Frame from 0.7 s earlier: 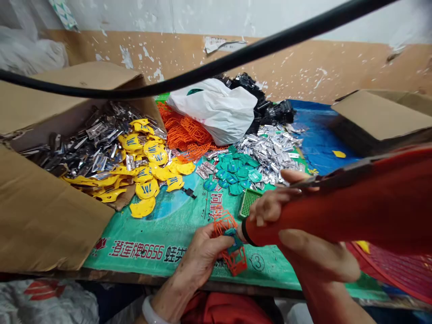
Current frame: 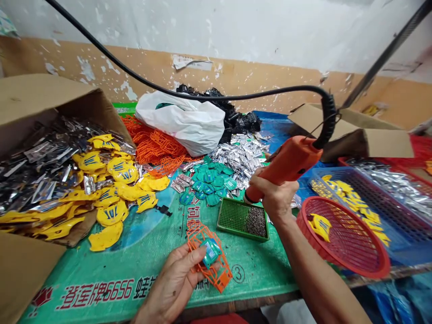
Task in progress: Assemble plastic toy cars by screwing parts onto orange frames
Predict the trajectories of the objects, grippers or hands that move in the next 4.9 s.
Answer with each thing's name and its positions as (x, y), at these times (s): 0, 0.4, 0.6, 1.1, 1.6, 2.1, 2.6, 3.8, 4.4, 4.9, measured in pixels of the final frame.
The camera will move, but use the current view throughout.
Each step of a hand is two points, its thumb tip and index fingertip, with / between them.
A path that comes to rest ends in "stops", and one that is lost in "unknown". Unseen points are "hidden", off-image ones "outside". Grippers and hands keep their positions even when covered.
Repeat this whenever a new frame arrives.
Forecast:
orange electric screwdriver: (283, 167) (284, 167) (283, 167) (282, 168) (318, 162) (283, 203) (283, 208) (295, 168) (288, 169) (286, 169)
left hand: (209, 246)/(211, 241) (209, 245)/(211, 240) (208, 245)/(210, 239) (206, 243)/(206, 237) (204, 239)/(203, 232) (201, 240)/(203, 231) (202, 241)/(204, 232) (203, 242)/(203, 237) (204, 247)/(204, 236) (207, 246)/(206, 234)
right hand: (251, 177)/(258, 176) (250, 178)/(257, 177) (251, 178)/(256, 178) (249, 179)/(256, 175) (270, 179)/(280, 156) (253, 221)/(261, 175) (242, 229)/(249, 183) (257, 177)/(265, 174) (254, 179)/(261, 177) (252, 180)/(259, 179)

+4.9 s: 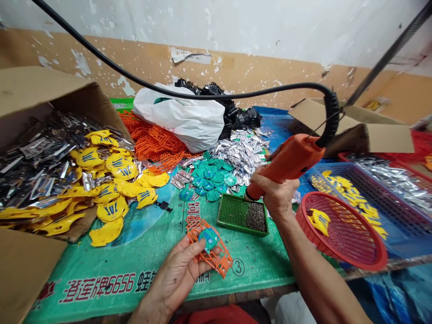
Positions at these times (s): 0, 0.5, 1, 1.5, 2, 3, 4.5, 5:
orange electric screwdriver: (286, 164) (318, 160) (264, 212) (254, 211) (260, 221) hidden (267, 109) (267, 109)
orange toy car frame with teal panel: (211, 247) (211, 247) (208, 248) (207, 247) (206, 250) (182, 254) (155, 248) (153, 247)
left hand: (207, 240)/(206, 230) (207, 238)/(206, 230) (206, 240)/(208, 229) (206, 241)/(209, 229) (208, 241)/(210, 232) (182, 251)/(184, 231) (154, 250)/(157, 234) (151, 249)/(154, 234)
right hand: (252, 175)/(259, 174) (270, 172)/(279, 161) (250, 229)/(254, 177) (239, 230)/(244, 178) (230, 242)/(233, 190) unknown

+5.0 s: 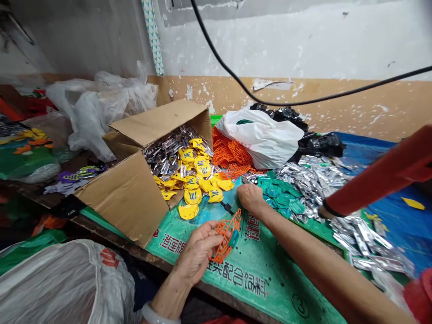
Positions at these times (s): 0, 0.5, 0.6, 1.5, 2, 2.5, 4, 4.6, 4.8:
orange toy car frame with teal panel: (226, 236) (229, 237) (228, 236) (229, 243) (253, 235) (255, 240) (268, 245) stops
silver toy car side panel: hidden hidden hidden (241, 241) (255, 255) (268, 265) (267, 267) (263, 269) (263, 269)
left hand: (227, 236)/(226, 226) (229, 237)/(228, 227) (228, 236)/(227, 227) (232, 231)/(241, 231) (243, 261)/(260, 255) (252, 269)/(267, 261) (251, 261)/(258, 262) (250, 260)/(263, 260) (254, 260)/(264, 265)
right hand: (237, 198)/(239, 192) (242, 204)/(242, 196) (243, 204)/(243, 197) (243, 241)/(239, 244) (263, 258)/(259, 245) (279, 271)/(272, 263) (288, 278)/(278, 264) (285, 276)/(276, 268) (283, 277)/(274, 268)

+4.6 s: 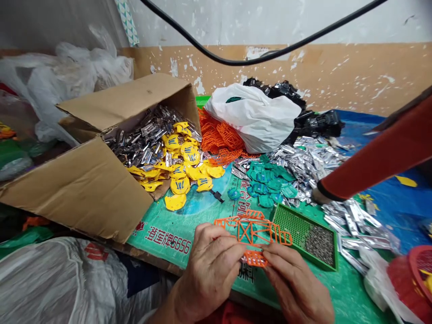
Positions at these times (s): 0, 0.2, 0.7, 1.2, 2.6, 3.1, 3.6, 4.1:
orange electric screwdriver: (381, 155) (381, 155) (381, 155) (381, 155) (418, 179) (405, 183) (401, 185) outside
orange toy car frame with teal panel: (252, 234) (252, 235) (242, 250) (243, 265) (248, 261) stops
silver toy car side panel: (248, 260) (248, 260) (241, 268) (248, 277) (252, 254) (252, 255) (251, 254) (252, 251)
left hand: (235, 252)/(248, 252) (240, 251)/(250, 256) (236, 264)/(234, 280) (249, 279)/(243, 298) (263, 254)/(260, 256) (262, 254)/(260, 257) (261, 254)/(256, 260) (259, 251)/(257, 255)
right hand: (271, 266)/(262, 258) (269, 267)/(261, 258) (250, 272)/(255, 278) (252, 283)/(252, 285) (337, 184)/(348, 186) (333, 187)/(342, 191) (330, 188)/(340, 192) (362, 185)/(375, 180)

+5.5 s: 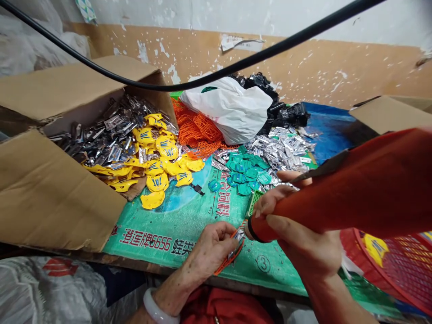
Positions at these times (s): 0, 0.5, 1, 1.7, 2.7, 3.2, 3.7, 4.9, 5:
orange electric screwdriver: (351, 191) (367, 203) (370, 165) (352, 168) (352, 169) (358, 169) (405, 154) (379, 166) (379, 165)
orange toy car frame with teal panel: (231, 252) (229, 256) (229, 242) (231, 244) (232, 244) (233, 243) (236, 230) (237, 237) (238, 239)
silver toy car side panel: (237, 238) (235, 240) (233, 232) (235, 235) (237, 235) (237, 234) (240, 222) (242, 219) (243, 220)
left hand: (242, 242)/(242, 242) (241, 241)/(240, 241) (238, 231)/(233, 220) (244, 236)/(242, 230) (244, 238)/(243, 231) (245, 237)/(244, 230) (245, 226)/(248, 218) (252, 226)/(249, 230) (252, 227)/(250, 232)
right hand: (264, 213)/(278, 177) (266, 224)/(282, 186) (306, 173)/(314, 174) (299, 175)/(308, 175) (299, 175)/(307, 175) (300, 175)/(309, 173) (312, 176)/(328, 159) (289, 191)/(302, 156) (290, 191)/(303, 157)

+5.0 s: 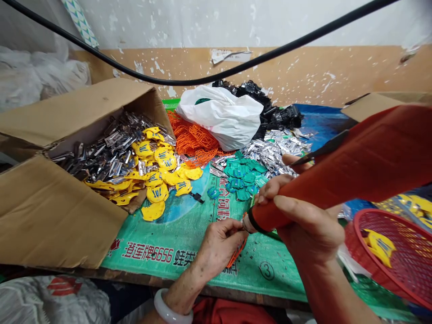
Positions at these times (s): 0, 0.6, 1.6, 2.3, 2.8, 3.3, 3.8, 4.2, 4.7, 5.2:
orange electric screwdriver: (351, 169) (346, 174) (350, 172) (349, 173) (349, 172) (344, 180) (339, 188) (332, 186) (322, 186) (316, 182)
orange toy car frame with teal panel: (237, 247) (231, 245) (233, 242) (232, 250) (234, 251) (228, 248) (225, 221) (232, 222) (229, 227) (229, 227)
silver toy car side panel: (241, 227) (236, 226) (238, 224) (238, 228) (238, 234) (233, 232) (230, 223) (232, 226) stops
left hand: (250, 233)/(248, 238) (241, 233)/(242, 235) (242, 231)/(246, 233) (242, 231)/(241, 233) (243, 231)/(242, 235) (237, 229)/(239, 225) (235, 237)/(228, 210) (237, 239)/(238, 224) stops
right hand: (276, 197)/(287, 164) (282, 194)/(298, 173) (280, 195)/(292, 174) (285, 196)/(300, 167) (284, 194)/(298, 164) (293, 192)/(314, 167) (299, 195)/(317, 158) (282, 200)/(297, 159) (272, 201)/(284, 161) (264, 204)/(276, 163)

